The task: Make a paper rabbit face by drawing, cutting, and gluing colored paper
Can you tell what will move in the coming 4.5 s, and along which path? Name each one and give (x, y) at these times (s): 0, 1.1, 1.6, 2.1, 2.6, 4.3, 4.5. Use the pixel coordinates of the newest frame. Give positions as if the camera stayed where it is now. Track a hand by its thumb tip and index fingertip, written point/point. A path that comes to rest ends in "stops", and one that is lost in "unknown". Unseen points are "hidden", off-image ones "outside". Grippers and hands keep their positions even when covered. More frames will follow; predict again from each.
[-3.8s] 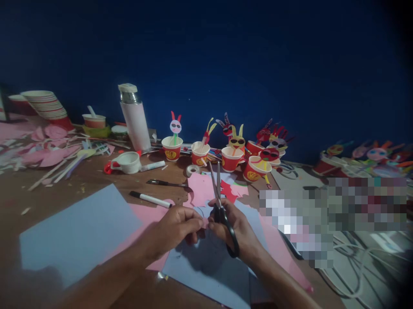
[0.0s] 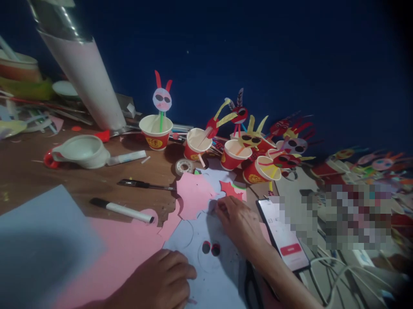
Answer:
jagged pink paper scrap: (194, 194) (194, 195) (171, 207) (195, 193) stops
left hand: (182, 290)/(188, 306) (186, 297)/(188, 307) (184, 304)/(184, 308) (183, 303)/outside unknown
right hand: (219, 208)/(219, 208) (214, 194)/(212, 191) (174, 193)/(168, 191) (225, 203)/(222, 200) (211, 202)/(209, 203) outside (175, 272)/(170, 278)

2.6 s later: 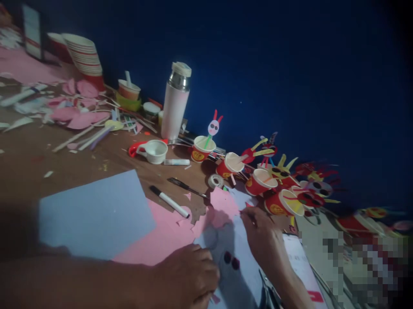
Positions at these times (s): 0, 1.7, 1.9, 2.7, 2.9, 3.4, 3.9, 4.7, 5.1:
small pink paper piece: hidden hidden hidden hidden (245, 243) (243, 249) (240, 262) (242, 258) (244, 268)
right hand: (241, 214)/(237, 215) (135, 238)/(128, 244) (222, 250)/(217, 254) (249, 250)/(240, 250) (253, 244)/(245, 250) (251, 249)/(245, 255) (245, 263)/(248, 269) (252, 259)/(248, 264) (251, 272)/(249, 277)

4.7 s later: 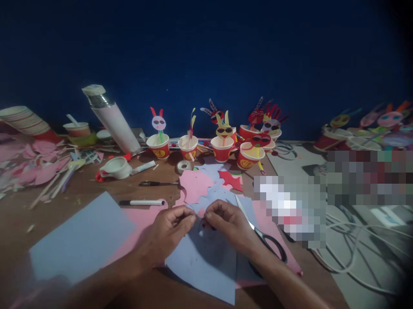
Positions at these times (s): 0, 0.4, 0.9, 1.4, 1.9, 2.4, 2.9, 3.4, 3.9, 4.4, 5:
small pink paper piece: (201, 217) (209, 224) (205, 239) (205, 239) (206, 240) (209, 239) (207, 239) stops
left hand: (194, 219)/(195, 226) (200, 284)/(204, 265) (197, 277)/(201, 265) (194, 271)/(201, 263) (193, 273)/(201, 262) (195, 274)/(201, 263) (194, 271)/(201, 263) (193, 267)/(201, 263) (195, 269)/(200, 263) (194, 268)/(201, 264) (196, 271)/(201, 265)
right hand: (206, 214)/(207, 219) (214, 224)/(214, 229) (209, 237)/(207, 241) (210, 238)/(209, 240) (211, 239)/(210, 241) (226, 240)/(220, 238) (219, 255)/(207, 238) (214, 261)/(206, 239) (214, 260)/(207, 238) (228, 267)/(216, 255) (211, 234)/(213, 238)

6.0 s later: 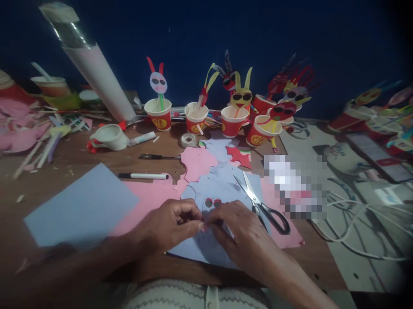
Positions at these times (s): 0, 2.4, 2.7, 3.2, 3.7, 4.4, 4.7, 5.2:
black-handled scissors: (258, 203) hidden (204, 188) (203, 187) (204, 189) stops
small pink paper piece: (205, 227) (182, 148) (180, 151) (182, 156) (185, 158) stops
left hand: (203, 224)/(200, 227) (182, 149)/(179, 153) (181, 149)/(178, 155) (184, 156)/(182, 159) (186, 157)/(186, 160) (188, 157)/(185, 162) stops

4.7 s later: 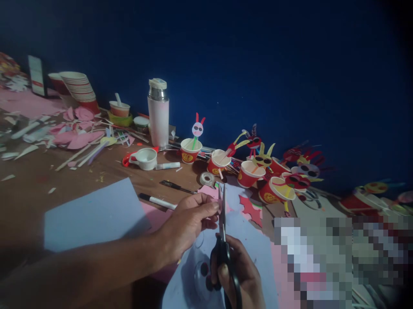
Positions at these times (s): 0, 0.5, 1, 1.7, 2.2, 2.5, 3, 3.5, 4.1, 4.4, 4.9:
black-handled scissors: (223, 239) (223, 239) (245, 231) (259, 238) (255, 235) (250, 239) (233, 252) (232, 249) (231, 249) (243, 244) (242, 244)
small pink paper piece: (219, 205) (219, 205) (219, 209) (237, 244) (234, 248) (229, 240) (225, 221) stops
left hand: (221, 204)/(216, 208) (223, 205)/(216, 208) (222, 207)/(216, 207) (235, 243)/(231, 244) (236, 251)/(231, 251) (233, 240)/(229, 244) (223, 218)/(223, 221) (226, 220)/(225, 222) (224, 219)/(225, 224) (228, 216)/(220, 219) (230, 219)/(221, 222)
right hand: (223, 261)/(216, 238) (221, 260)/(216, 238) (247, 251)/(237, 229) (242, 249)/(245, 233) (239, 255)/(245, 236) (242, 254)/(241, 236) (233, 277)/(222, 249) (236, 276)/(222, 252) (234, 272)/(222, 251) (247, 269)/(231, 244) (250, 268)/(231, 243)

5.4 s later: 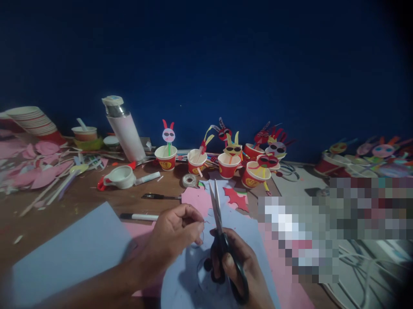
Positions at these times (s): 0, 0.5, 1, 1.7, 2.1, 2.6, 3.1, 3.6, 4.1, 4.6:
black-handled scissors: (220, 233) (219, 234) (208, 240) (209, 243) (210, 243) (210, 243) (210, 243) (210, 244) (231, 245) (273, 260)
small pink paper piece: (201, 226) (197, 217) (193, 211) (192, 214) (194, 214) (193, 213) (193, 213) (193, 213) (193, 213) (197, 212)
left hand: (202, 223)/(201, 225) (202, 215)/(195, 212) (195, 209)/(192, 209) (195, 210)/(194, 192) (195, 211)/(194, 192) (197, 211)/(192, 186) (196, 211)/(193, 187) (195, 211)/(193, 187) (197, 210)/(194, 187) (201, 211)/(198, 190)
right hand: (225, 253)/(213, 237) (223, 257)/(212, 239) (210, 264)/(202, 246) (215, 278)/(202, 255) (210, 279)/(202, 253) (214, 278)/(203, 253) (210, 276)/(204, 252) (210, 273)/(203, 251) (229, 268)/(225, 247) (282, 281)/(277, 260)

